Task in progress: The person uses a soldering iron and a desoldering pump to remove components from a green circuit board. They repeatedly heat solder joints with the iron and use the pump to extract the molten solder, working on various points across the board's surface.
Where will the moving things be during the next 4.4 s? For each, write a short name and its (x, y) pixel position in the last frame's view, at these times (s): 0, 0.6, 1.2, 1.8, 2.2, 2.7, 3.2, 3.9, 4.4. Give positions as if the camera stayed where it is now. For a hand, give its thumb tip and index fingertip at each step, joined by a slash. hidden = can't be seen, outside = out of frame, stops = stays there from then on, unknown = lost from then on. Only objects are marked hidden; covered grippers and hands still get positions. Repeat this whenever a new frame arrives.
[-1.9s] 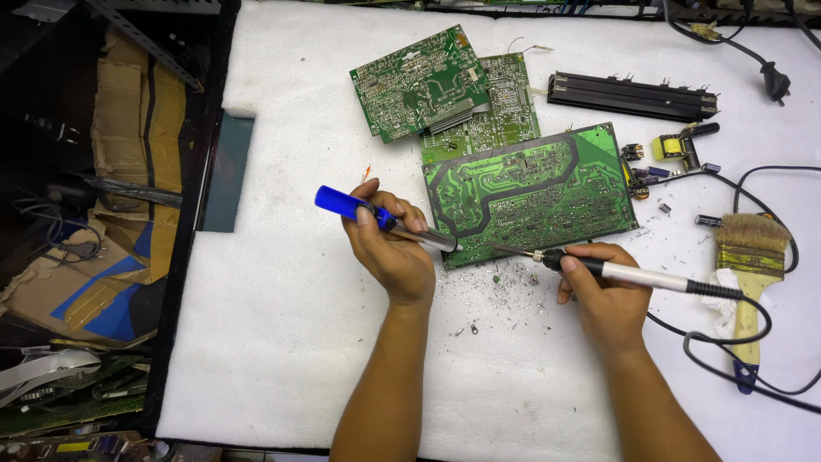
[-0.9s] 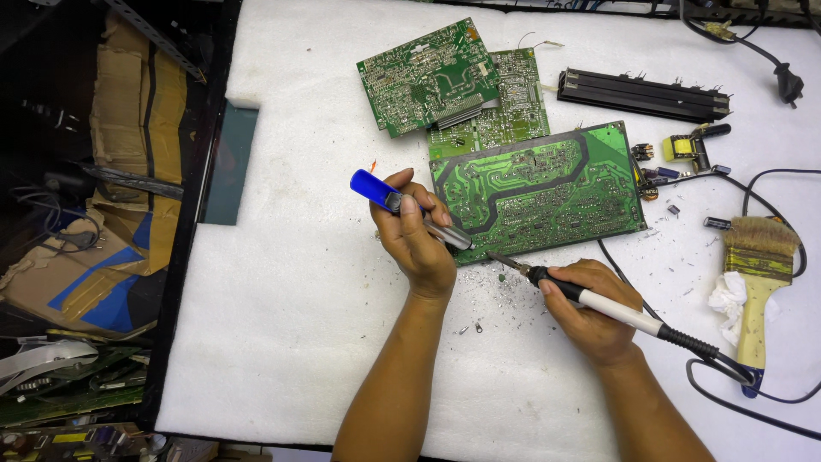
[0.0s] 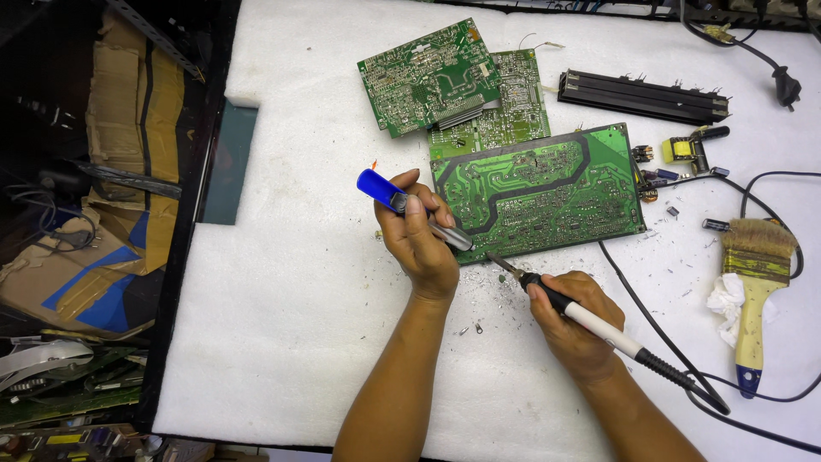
blue and silver desoldering pump: (417, 213) (429, 212) (398, 227) (388, 218) (406, 220) (411, 217) (416, 216) (418, 216) (428, 216)
white and black soldering iron: (580, 314) (606, 285) (617, 280) (609, 278) (606, 275) (603, 270) (603, 268) (591, 304) (555, 341)
left hand: (412, 200)/(416, 176) (426, 198)/(429, 174) (330, 233)/(407, 215) (369, 204)/(360, 169) (389, 202)/(393, 172) (401, 202)/(402, 173) (411, 203)/(408, 174) (418, 203)/(413, 173) (429, 210)/(423, 178)
right hand: (531, 283)/(545, 281) (558, 267)/(566, 267) (571, 263)/(576, 261) (563, 263)/(566, 260) (561, 262)/(563, 258) (557, 262)/(558, 253) (557, 262)/(558, 254) (540, 290)/(544, 279) (518, 314)/(526, 308)

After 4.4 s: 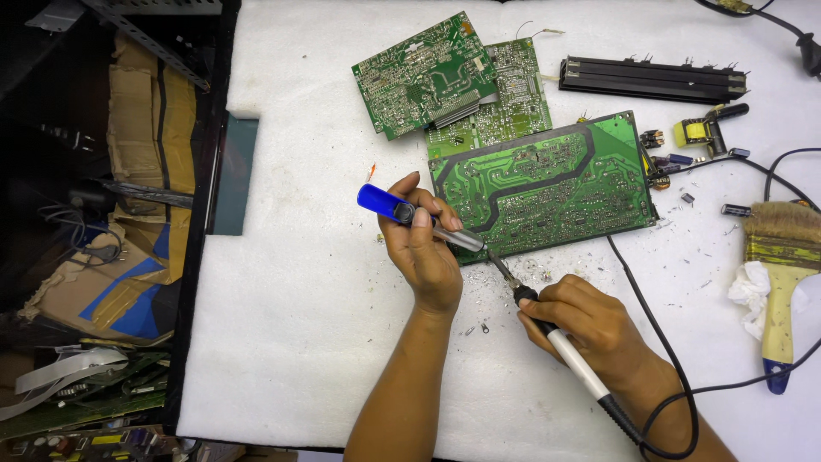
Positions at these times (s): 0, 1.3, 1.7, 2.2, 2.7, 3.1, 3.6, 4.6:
blue and silver desoldering pump: (422, 219) (350, 222) (355, 214) (402, 232) (406, 233) (406, 223) (417, 203) (424, 202)
white and black soldering iron: (558, 340) (631, 261) (676, 257) (736, 221) (738, 228) (703, 250) (623, 251) (617, 245)
left hand: (422, 214)/(415, 181) (314, 205)/(323, 178) (338, 199)/(326, 172) (411, 213)/(411, 182) (421, 212)/(420, 180) (420, 193)/(410, 173) (409, 187)/(393, 156) (418, 188)/(401, 158)
right hand: (520, 314)/(527, 307) (586, 254)/(587, 238) (631, 254)/(627, 237) (712, 204)/(717, 180) (713, 211)/(711, 186) (672, 232)/(663, 225) (594, 241)/(586, 242) (586, 235)/(584, 240)

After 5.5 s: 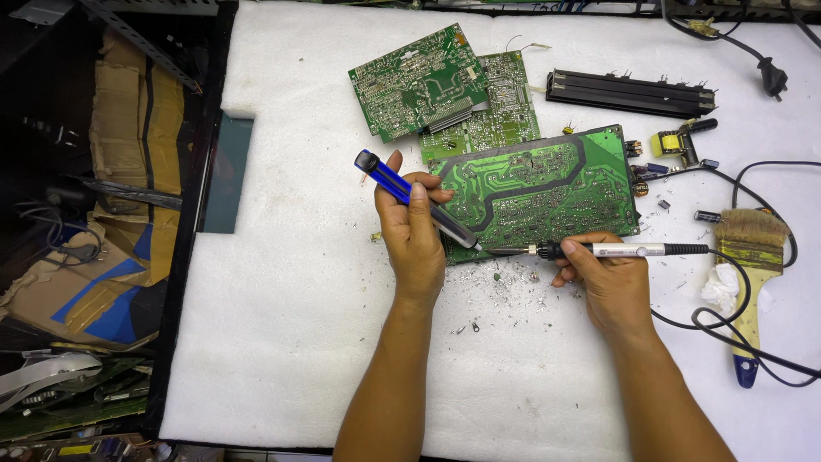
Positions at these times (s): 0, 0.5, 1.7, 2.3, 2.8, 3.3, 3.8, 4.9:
blue and silver desoldering pump: (418, 201) (418, 201) (417, 202) (418, 202) (451, 210) (362, 230) (369, 222) (419, 204)
white and black soldering iron: (598, 249) (595, 250) (598, 251) (598, 252) (648, 243) (635, 249) (611, 259) (602, 259)
left hand: (415, 188)/(397, 159) (416, 188)/(399, 159) (415, 189)/(396, 159) (418, 189)/(398, 159) (465, 208)/(450, 169) (277, 212)/(357, 226) (333, 198)/(325, 173) (425, 192)/(397, 161)
right hand: (563, 241)/(566, 242) (562, 241)/(564, 247) (568, 241)/(569, 246) (567, 243)/(567, 248) (627, 224)/(617, 232) (614, 238)/(610, 238) (569, 255)/(575, 243) (560, 257)/(565, 249)

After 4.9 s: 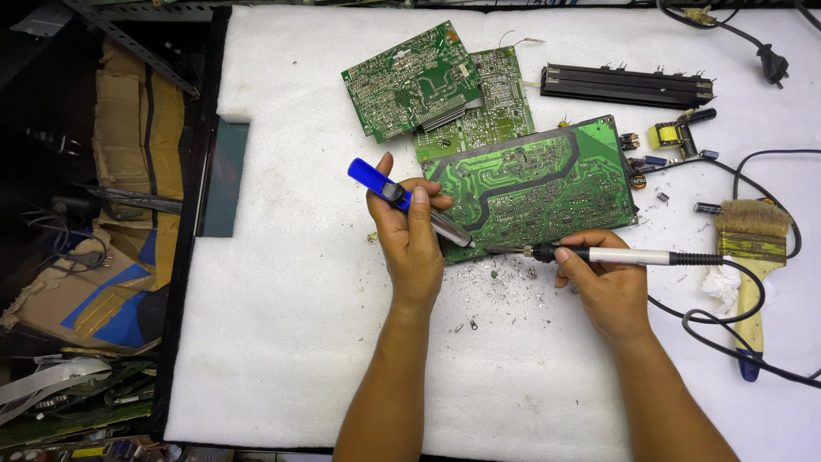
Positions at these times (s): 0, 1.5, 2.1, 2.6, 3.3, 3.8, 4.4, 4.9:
blue and silver desoldering pump: (410, 204) (414, 208) (408, 216) (371, 224) (387, 221) (389, 221) (398, 221) (429, 216)
white and black soldering iron: (599, 254) (584, 256) (615, 245) (597, 251) (593, 232) (589, 221) (588, 226) (615, 230)
left hand: (417, 193)/(388, 161) (421, 196)/(389, 161) (412, 202)/(406, 168) (345, 205)/(352, 180) (363, 207)/(380, 188) (369, 208)/(384, 190) (381, 205)/(386, 188) (448, 207)/(430, 183)
right hand: (556, 253)/(561, 245) (540, 256)/(544, 242) (585, 236)/(579, 232) (565, 243)/(561, 241) (553, 231)/(556, 233) (552, 219)/(555, 238) (554, 215)/(553, 249) (588, 217)/(582, 239)

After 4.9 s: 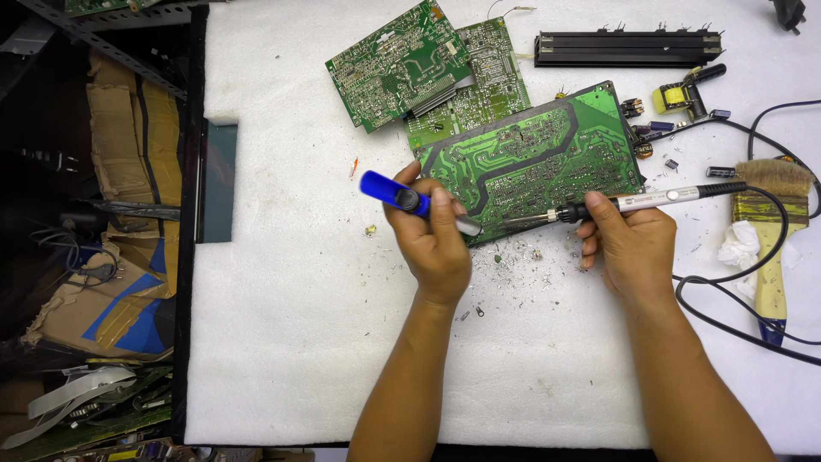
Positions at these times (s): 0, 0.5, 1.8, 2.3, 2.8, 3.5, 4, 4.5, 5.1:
blue and silver desoldering pump: (421, 205) (378, 222) (387, 211) (387, 212) (391, 212) (459, 208) (346, 229) (360, 215) (379, 213)
white and black soldering iron: (620, 204) (605, 215) (598, 201) (591, 189) (592, 190) (648, 199) (614, 212) (599, 220) (584, 225)
left hand: (439, 195)/(420, 171) (304, 228)/(382, 215) (362, 200)/(372, 179) (363, 201)/(373, 179) (366, 200)/(374, 177) (477, 206)/(462, 170) (282, 227)/(350, 225) (329, 206)/(338, 179) (346, 203)/(368, 180)
right hand: (590, 192)/(586, 215) (568, 208)/(569, 224) (555, 203)/(562, 220) (552, 190)/(562, 222) (553, 197)/(559, 211) (617, 187)/(618, 195) (579, 205)/(576, 207) (559, 217)/(560, 211) (548, 223)/(546, 219)

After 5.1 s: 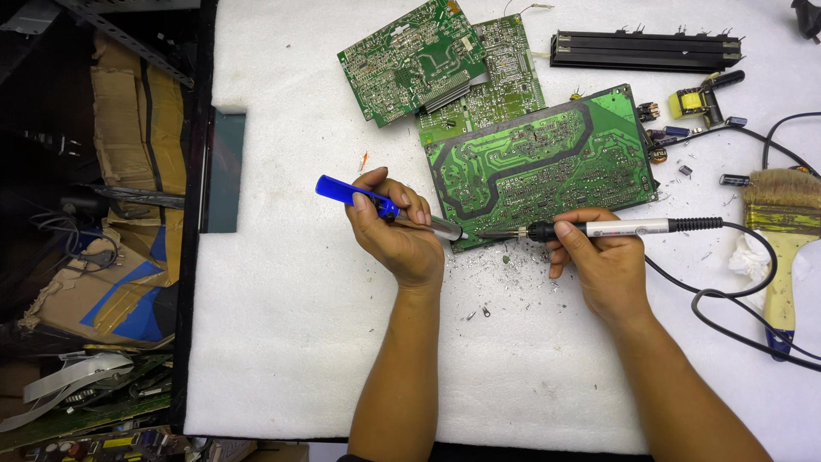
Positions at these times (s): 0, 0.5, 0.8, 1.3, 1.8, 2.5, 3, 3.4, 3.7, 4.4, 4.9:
blue and silver desoldering pump: (390, 209) (390, 209) (391, 209) (392, 210) (398, 212) (369, 231) (361, 213) (381, 212) (386, 211) (349, 218) (317, 220)
white and black soldering iron: (595, 228) (594, 229) (594, 229) (591, 211) (592, 215) (606, 229) (596, 232) (596, 232) (595, 237) (565, 231) (642, 202)
left hand: (357, 198)/(380, 175) (362, 196)/(378, 176) (365, 195)/(379, 176) (369, 196)/(383, 177) (379, 197)/(391, 178) (297, 245)/(380, 228) (331, 199)/(312, 169) (344, 201)/(364, 172) (351, 201)/(375, 172) (303, 211)/(323, 182) (282, 193)/(293, 180)
right hand: (559, 225)/(557, 221) (554, 229)/(555, 223) (552, 230)/(555, 222) (549, 214)/(552, 216) (554, 214)/(554, 222) (569, 222)/(566, 224) (557, 227)/(557, 225) (558, 227)/(558, 225) (550, 233)/(553, 230) (510, 237)/(519, 237) (602, 189)/(601, 200)

